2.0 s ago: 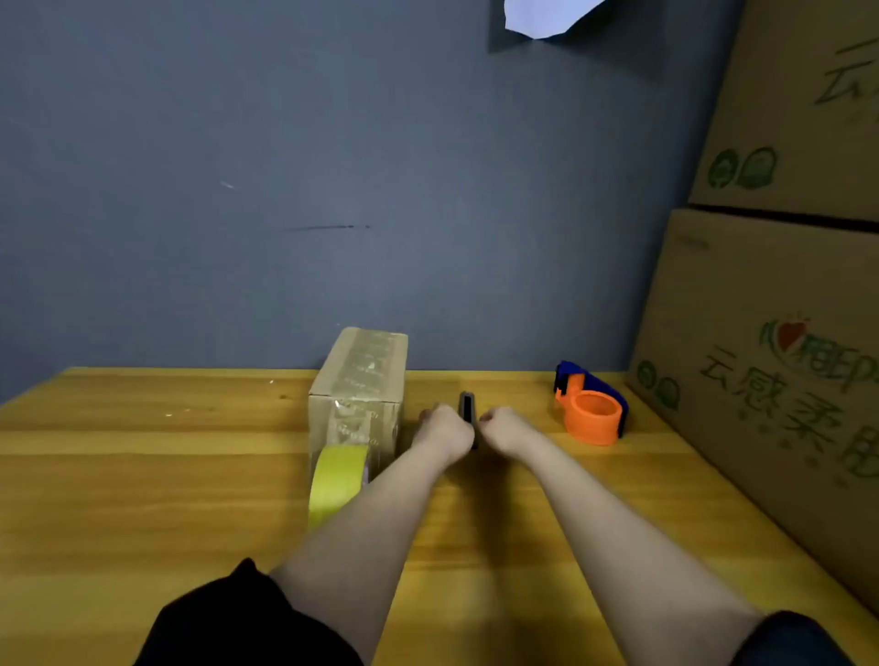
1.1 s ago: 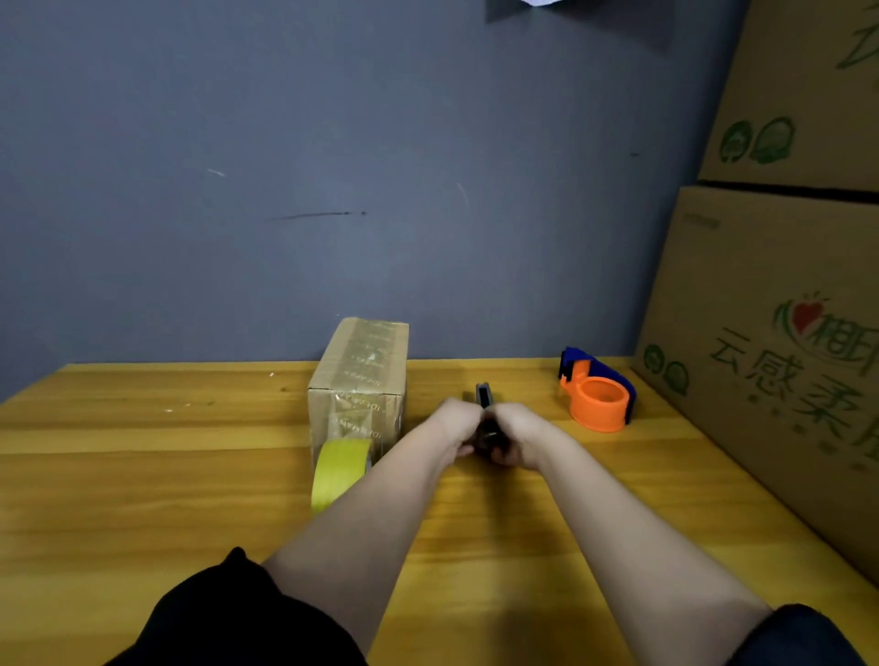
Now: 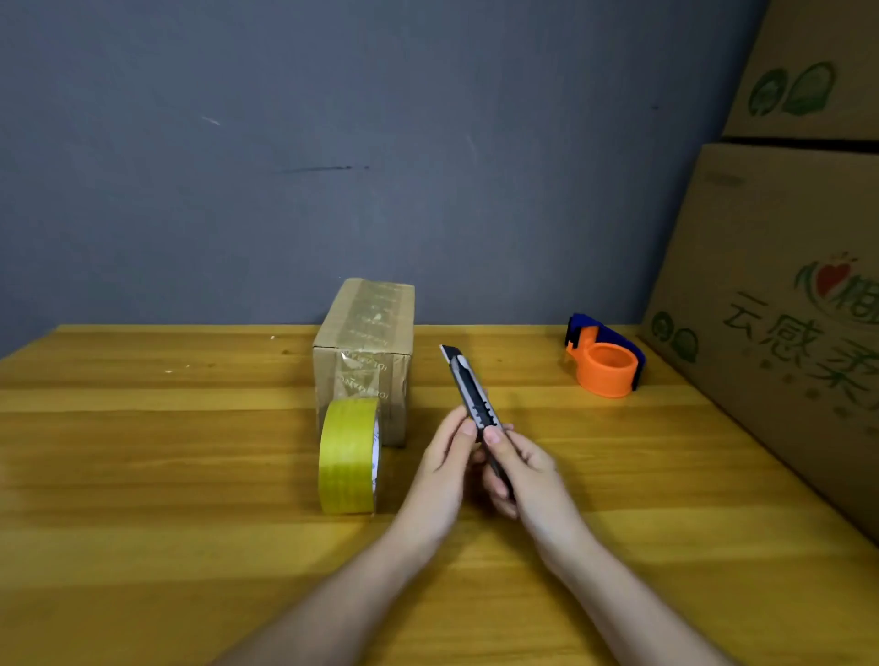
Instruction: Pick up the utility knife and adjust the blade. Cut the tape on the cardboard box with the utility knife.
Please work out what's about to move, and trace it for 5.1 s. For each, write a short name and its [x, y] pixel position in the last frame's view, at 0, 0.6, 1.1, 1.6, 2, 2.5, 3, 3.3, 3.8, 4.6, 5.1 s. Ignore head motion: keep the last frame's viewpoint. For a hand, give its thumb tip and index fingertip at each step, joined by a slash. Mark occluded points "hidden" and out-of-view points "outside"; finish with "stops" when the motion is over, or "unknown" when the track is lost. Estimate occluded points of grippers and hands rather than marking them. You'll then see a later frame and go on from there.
black and silver utility knife: [479, 409] [476, 420] [490, 436] [503, 427] [465, 400] [426, 390] [428, 392] [412, 408] [388, 386] [399, 404] [444, 403]
left hand: [474, 423]/[496, 410] [465, 429]/[484, 417] [481, 433]/[500, 423] [495, 462]/[498, 419] [339, 373]/[320, 322] [356, 408]/[355, 336] [361, 424]/[357, 341] [362, 426]/[358, 341] [362, 425]/[356, 340] [362, 421]/[356, 338] [357, 435]/[322, 331]
right hand: [485, 427]/[474, 447] [476, 437]/[465, 446] [483, 431]/[468, 447] [497, 424]/[480, 440] [462, 398]/[433, 409] [426, 388]/[401, 402] [429, 386]/[410, 400] [435, 423]/[430, 398] [424, 404]/[436, 385] [461, 432]/[452, 410] [474, 427]/[489, 410]

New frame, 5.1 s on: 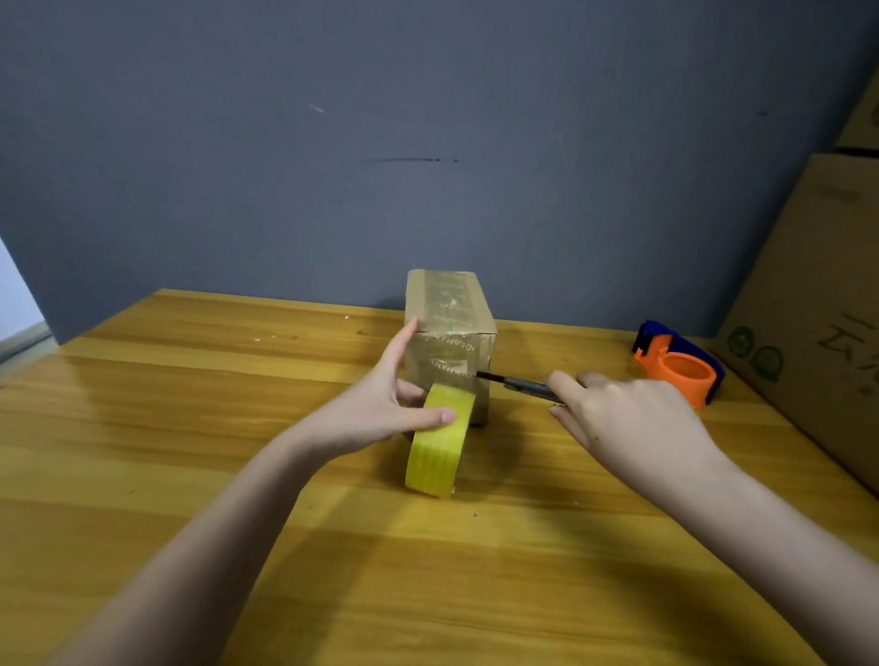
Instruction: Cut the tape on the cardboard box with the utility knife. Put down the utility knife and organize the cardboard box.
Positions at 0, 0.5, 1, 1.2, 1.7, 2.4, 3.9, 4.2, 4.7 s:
black and silver utility knife: [544, 391] [573, 407] [642, 440] [652, 453] [655, 450] [661, 452] [664, 466] stops
yellowish tape roll: [439, 441] [460, 467] [520, 444] [536, 438] [561, 431] [566, 427] [582, 430] stops
small taped cardboard box: [449, 341] [449, 341] [449, 341] [449, 341] [449, 341] [449, 341] [453, 359] stops
left hand: [453, 413]/[422, 312] [470, 441]/[449, 373] [604, 445]/[599, 398] [587, 438]/[599, 401] [621, 454]/[615, 410] [618, 446]/[622, 405] [435, 330]/[466, 325] [448, 344]/[458, 333] [451, 377]/[459, 333]
right hand: [561, 419]/[578, 404] [577, 422]/[580, 419] [640, 449]/[646, 438] [648, 454]/[658, 441] [656, 461]/[669, 448] [670, 445]/[675, 439] [470, 335]/[466, 315] [453, 351]/[469, 324] [453, 379]/[473, 324]

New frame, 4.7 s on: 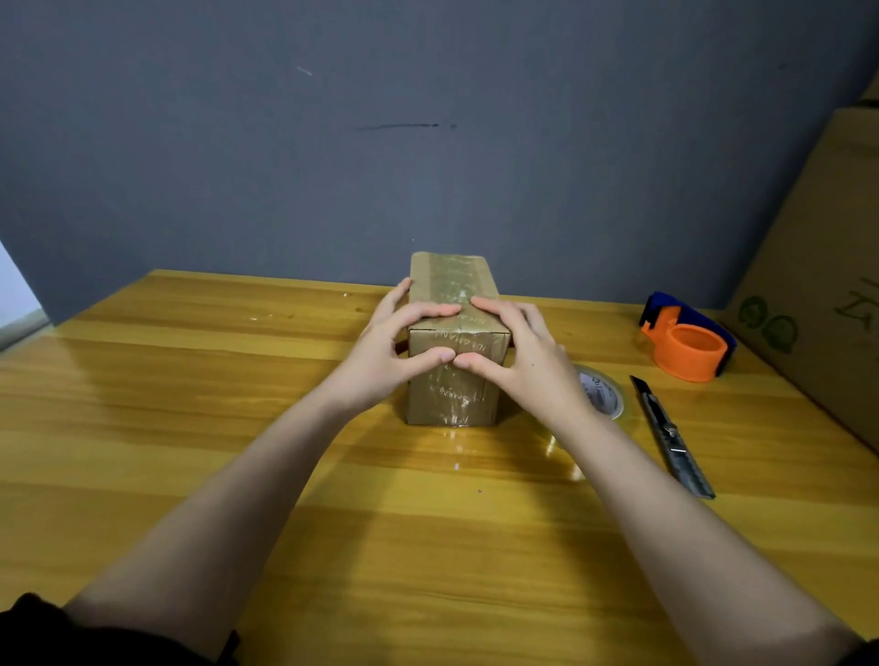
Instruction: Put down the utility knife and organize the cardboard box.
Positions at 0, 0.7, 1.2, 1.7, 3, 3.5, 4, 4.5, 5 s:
left hand: [453, 352]/[460, 306] [441, 325]/[454, 311] [454, 379]/[454, 310] [463, 332]/[453, 305] [447, 375]/[451, 306] [463, 331]/[452, 306] [456, 376]/[451, 308] [439, 334]/[451, 306] [441, 372]/[453, 304]
right hand: [454, 354]/[475, 297] [443, 338]/[477, 298] [450, 380]/[477, 303] [469, 337]/[481, 300] [451, 370]/[483, 301] [472, 328]/[485, 301] [460, 374]/[485, 300] [452, 330]/[485, 304] [445, 359]/[487, 303]

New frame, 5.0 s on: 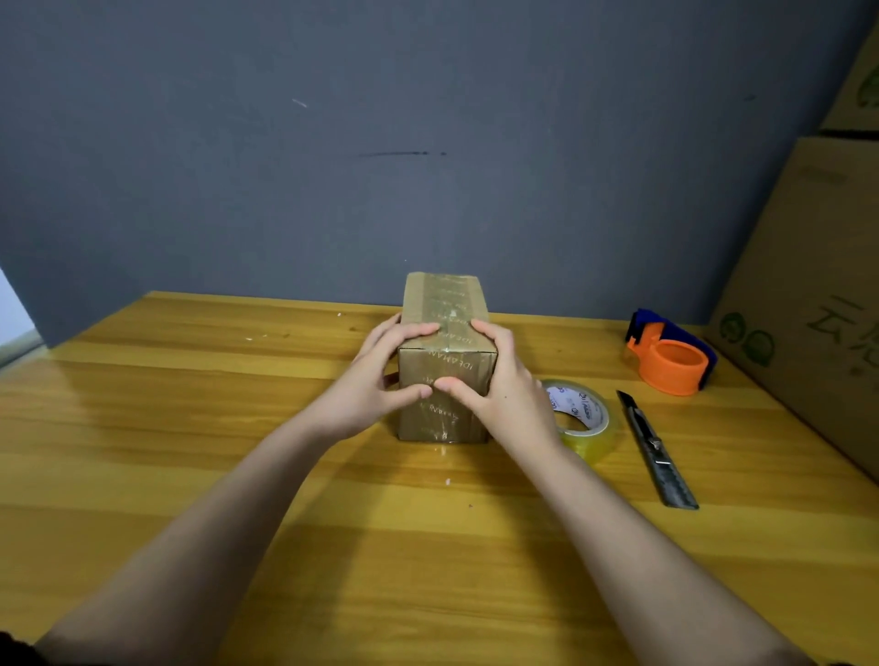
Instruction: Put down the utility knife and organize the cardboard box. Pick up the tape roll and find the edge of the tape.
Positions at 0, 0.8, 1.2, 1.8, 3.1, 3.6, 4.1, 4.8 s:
yellowish tape roll: [574, 422] [574, 422] [567, 419] [599, 422] [567, 445] [555, 440] [553, 439] [560, 438]
left hand: [432, 388]/[442, 323] [547, 486]/[549, 451] [592, 448]/[576, 410] [609, 456]/[609, 431] [568, 456]/[595, 412] [536, 416]/[586, 428] [535, 420]/[574, 418] [538, 434]/[577, 419]
right hand: [435, 376]/[476, 321] [585, 378]/[569, 368] [635, 407]/[620, 391] [593, 427]/[601, 367] [581, 422]/[572, 381] [563, 431]/[576, 366] [548, 437]/[575, 369] [552, 439]/[581, 368]

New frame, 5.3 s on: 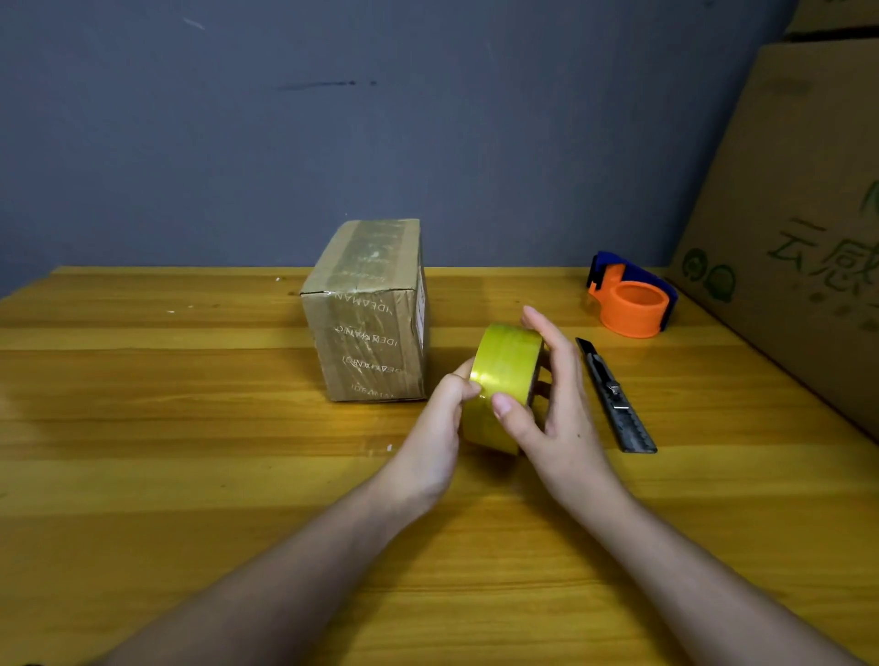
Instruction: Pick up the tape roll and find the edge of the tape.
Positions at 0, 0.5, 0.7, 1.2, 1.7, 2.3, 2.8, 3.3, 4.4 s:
yellowish tape roll: [501, 387] [500, 388] [506, 387] [504, 389] [507, 389] [507, 387] [485, 373] [474, 377] [492, 388]
left hand: [479, 386]/[521, 369] [477, 382]/[524, 369] [480, 386]/[525, 361] [486, 377]/[529, 354] [494, 400]/[531, 364] [499, 402]/[530, 360] [531, 415]/[497, 374] [515, 415]/[482, 390] [516, 422]/[486, 398]
right hand: [493, 390]/[526, 308] [493, 388]/[523, 309] [499, 390]/[529, 309] [497, 387]/[525, 308] [503, 381]/[527, 307] [499, 388]/[528, 308] [503, 376]/[503, 337] [507, 376]/[507, 373] [497, 384]/[501, 360]

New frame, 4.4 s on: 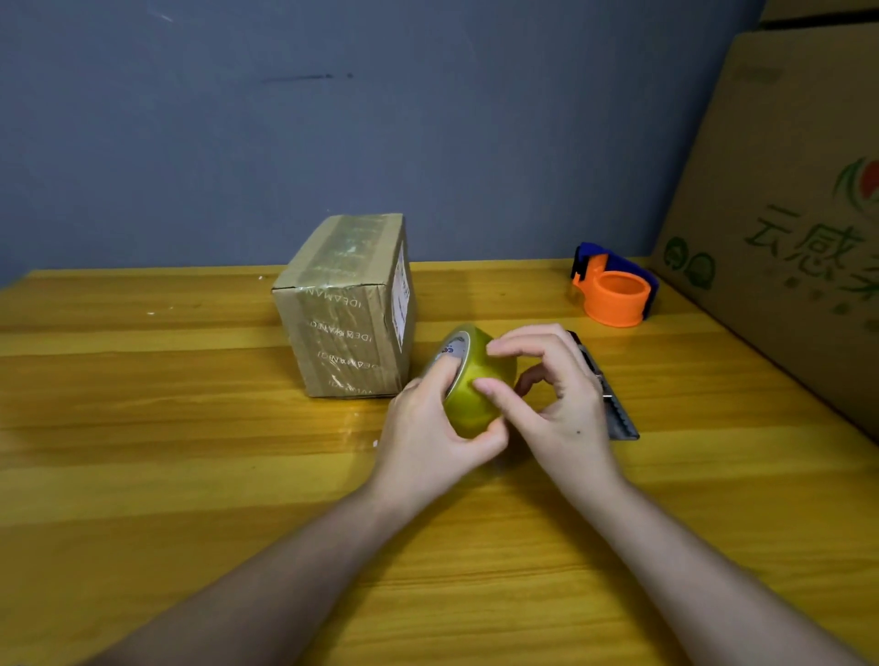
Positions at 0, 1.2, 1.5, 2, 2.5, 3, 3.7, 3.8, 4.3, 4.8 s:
left hand: [500, 412]/[470, 389] [517, 423]/[481, 392] [516, 423]/[481, 391] [500, 410]/[479, 387] [515, 412]/[488, 385] [502, 406]/[471, 391] [514, 402]/[481, 375] [508, 401]/[483, 377] [513, 407]/[491, 381] [525, 416]/[500, 360]
right hand: [480, 375]/[483, 351] [494, 371]/[496, 365] [496, 371]/[501, 368] [482, 386]/[486, 344] [490, 364]/[490, 362] [480, 374]/[486, 374] [479, 400]/[480, 375] [480, 394]/[481, 369] [486, 365]/[488, 367] [514, 350]/[514, 346]

